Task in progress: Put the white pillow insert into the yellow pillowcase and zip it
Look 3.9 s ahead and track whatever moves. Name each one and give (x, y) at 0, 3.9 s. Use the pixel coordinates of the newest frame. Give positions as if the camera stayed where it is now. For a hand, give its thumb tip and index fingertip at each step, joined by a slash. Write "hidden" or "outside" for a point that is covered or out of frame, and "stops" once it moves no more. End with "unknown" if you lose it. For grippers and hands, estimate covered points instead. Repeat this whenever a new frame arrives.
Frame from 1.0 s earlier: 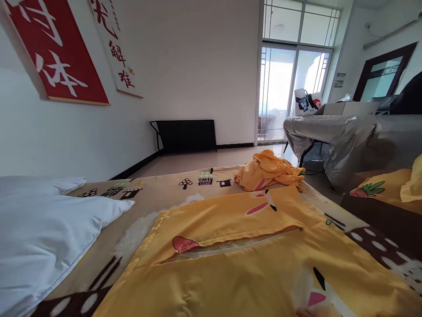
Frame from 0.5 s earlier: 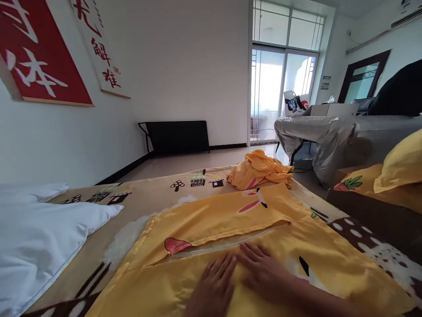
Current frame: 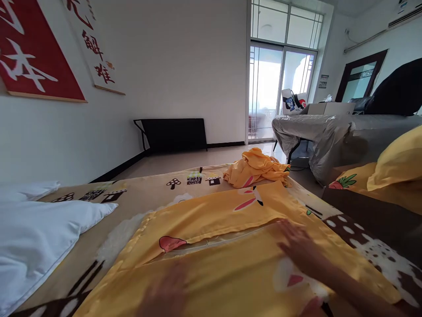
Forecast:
left hand: (176, 297)/(190, 271) (171, 209)/(170, 199)
right hand: (280, 243)/(276, 226) (270, 191)/(270, 183)

